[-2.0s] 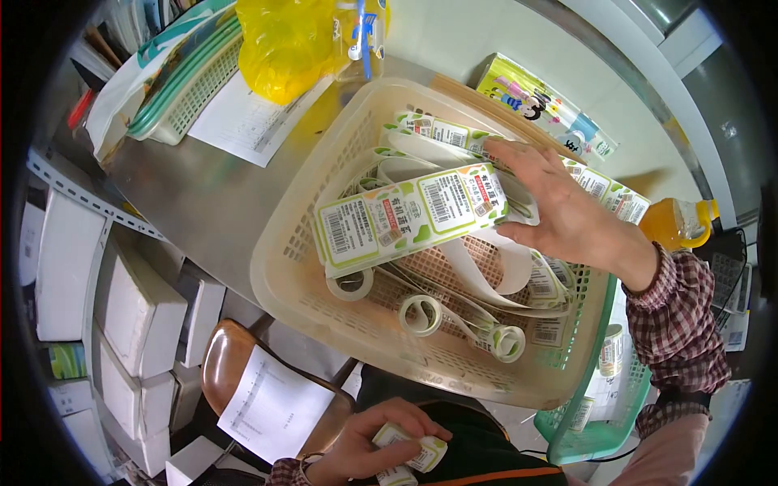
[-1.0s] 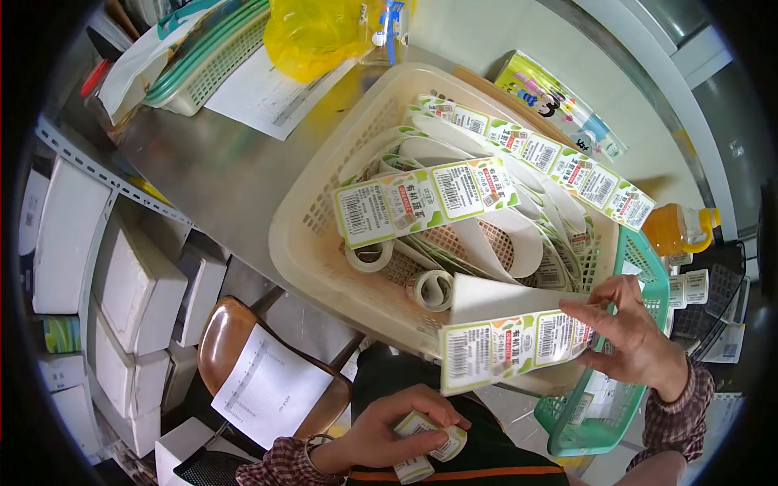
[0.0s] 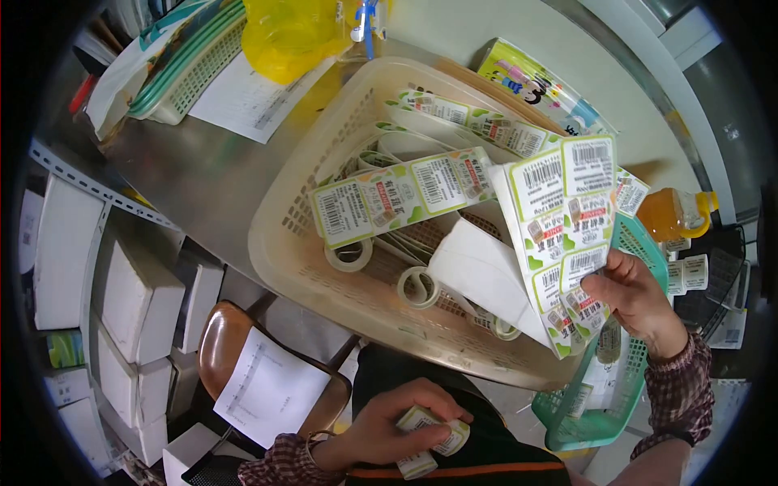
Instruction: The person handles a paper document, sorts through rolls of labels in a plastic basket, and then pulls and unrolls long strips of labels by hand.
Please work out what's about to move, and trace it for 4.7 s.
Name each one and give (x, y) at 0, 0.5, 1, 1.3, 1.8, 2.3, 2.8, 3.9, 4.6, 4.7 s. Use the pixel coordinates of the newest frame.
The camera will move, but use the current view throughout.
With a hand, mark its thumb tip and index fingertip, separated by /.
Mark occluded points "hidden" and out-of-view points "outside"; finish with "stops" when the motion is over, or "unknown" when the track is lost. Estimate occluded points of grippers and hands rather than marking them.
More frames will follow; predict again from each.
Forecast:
small label rolls bunch: (430, 440) (432, 448) (423, 456) (448, 446) (439, 459) (486, 448) (494, 450) (500, 443) (470, 460) (472, 454)
folded label strip: (553, 243) (482, 297) (482, 297) (482, 297) (573, 254) (540, 320) (544, 327) (519, 334) (483, 354) (475, 326)
short label strip: (404, 196) (404, 196) (623, 271) (628, 294) stops
left hand: (444, 435)/(453, 418) (447, 443)/(453, 425) (439, 452)/(447, 436) (468, 444)/(473, 428) (455, 453)/(466, 429) (501, 398)/(516, 395) (510, 395)/(523, 372) (509, 396)/(518, 368) (493, 460)/(500, 437) (492, 456)/(504, 430)
right hand: (586, 284)/(568, 259) (537, 236)/(527, 197) (677, 242)/(678, 234) (686, 313)/(680, 296) (555, 310)/(546, 269) (573, 377)/(554, 337) (590, 357)/(563, 331) (629, 335)/(590, 305) (543, 364)/(532, 350) (532, 342)/(518, 324)

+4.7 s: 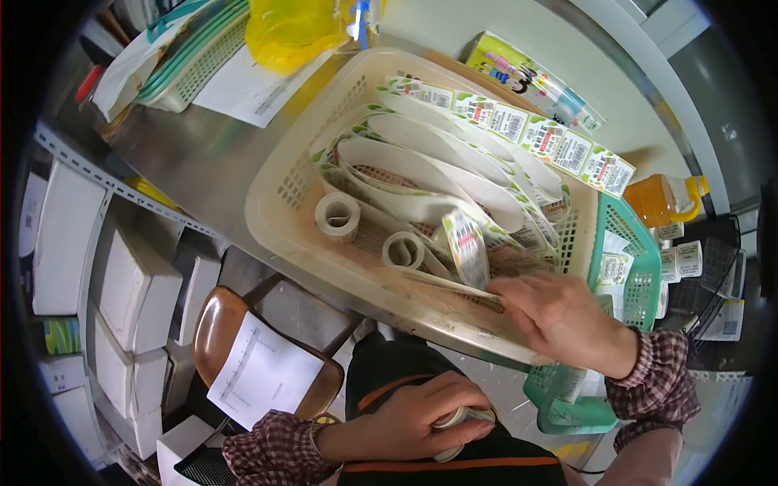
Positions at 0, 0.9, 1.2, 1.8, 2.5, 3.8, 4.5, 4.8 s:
small label rolls bunch: (459, 428) (476, 416) (479, 416) (463, 420) (401, 449) (330, 462) (343, 459) (321, 444)
folded label strip: (459, 292) (453, 279) (489, 314) stops
long label strip: (511, 124) (511, 124) (511, 124) (435, 238) (424, 239) (377, 306) (393, 281) (327, 189)
left hand: (481, 431)/(492, 402) (493, 421)/(505, 391) (497, 418)/(504, 391) (477, 413)/(495, 346) (443, 417)/(449, 378) (362, 439)/(363, 400) (375, 429)/(324, 323) (357, 412)/(254, 206)
right hand: (518, 313)/(503, 293) (507, 305)/(511, 293) (566, 207)/(566, 170) (559, 400)/(568, 387) (608, 119)/(612, 111) (501, 79)/(487, 62) unknown

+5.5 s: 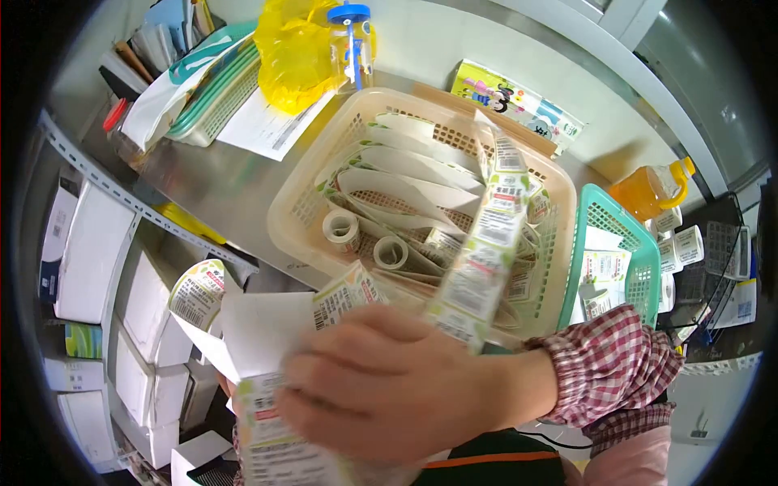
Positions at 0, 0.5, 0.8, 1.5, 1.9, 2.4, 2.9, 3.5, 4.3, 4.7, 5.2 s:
small label rolls bunch: (296, 396) (289, 408) (247, 443) hidden hidden hidden hidden hidden hidden hidden outside
long label strip: (340, 310) (343, 276) (277, 298) (249, 449) (260, 393) (251, 394) (266, 420) (289, 409) (254, 432) (235, 359) (647, 147)
left hand: (288, 400)/(239, 315) (287, 369)/(264, 266) (262, 431)/(234, 374) (202, 366)/(140, 225) (144, 453)/(87, 383) (157, 460)/(124, 417) (175, 431)/(178, 411) (302, 458)/(270, 443) (154, 422)/(162, 407) (149, 382)/(142, 337) outside
right hand: (325, 412)/(298, 394) (507, 51)/(497, 32) (575, 13)/outside (190, 337)/(191, 277) (572, 59)/(529, 47) (472, 249)/(444, 177) (416, 85)/(398, 64) outside (448, 205)/(428, 177) (421, 143)/(423, 136) unknown

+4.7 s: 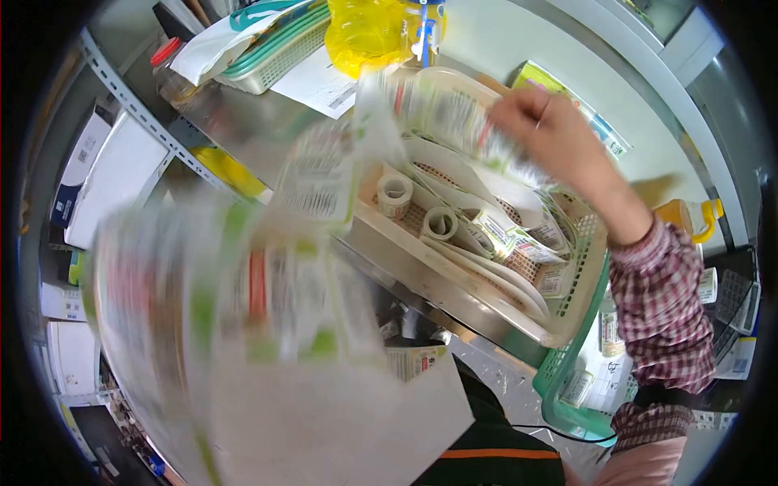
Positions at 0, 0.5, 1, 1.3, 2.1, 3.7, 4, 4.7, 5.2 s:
small label rolls bunch: hidden outside (518, 16) (365, 51) (296, 60) hidden hidden hidden hidden
long label strip: (280, 292) (695, 160) (621, 110) (537, 116) (461, 104) hidden hidden hidden hidden
left hand: (172, 298)/(181, 242) outside outside (469, 12)/(450, 4) outside/(389, 1) unknown

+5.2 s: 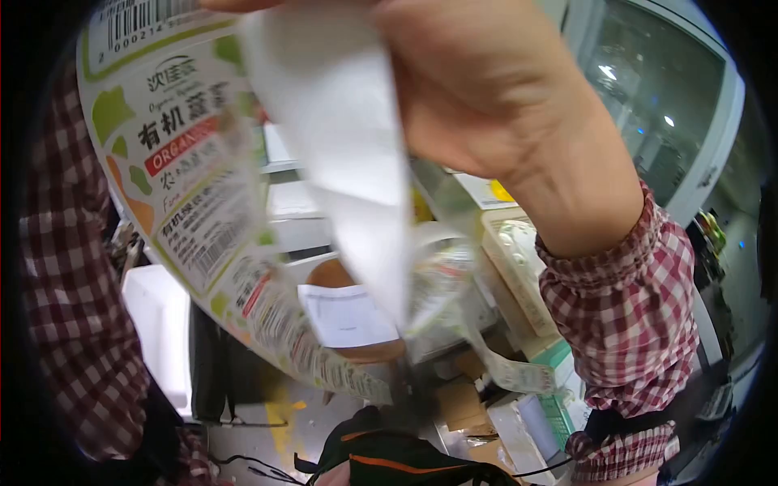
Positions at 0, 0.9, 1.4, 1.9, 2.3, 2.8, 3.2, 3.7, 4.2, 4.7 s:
small label rolls bunch: hidden hidden hidden hidden hidden hidden (423, 212) (459, 294) (503, 276) (460, 259)
long label strip: (267, 194) hidden hidden (495, 236) (492, 234) (532, 214) (585, 297) (557, 262) (591, 251) (589, 262)

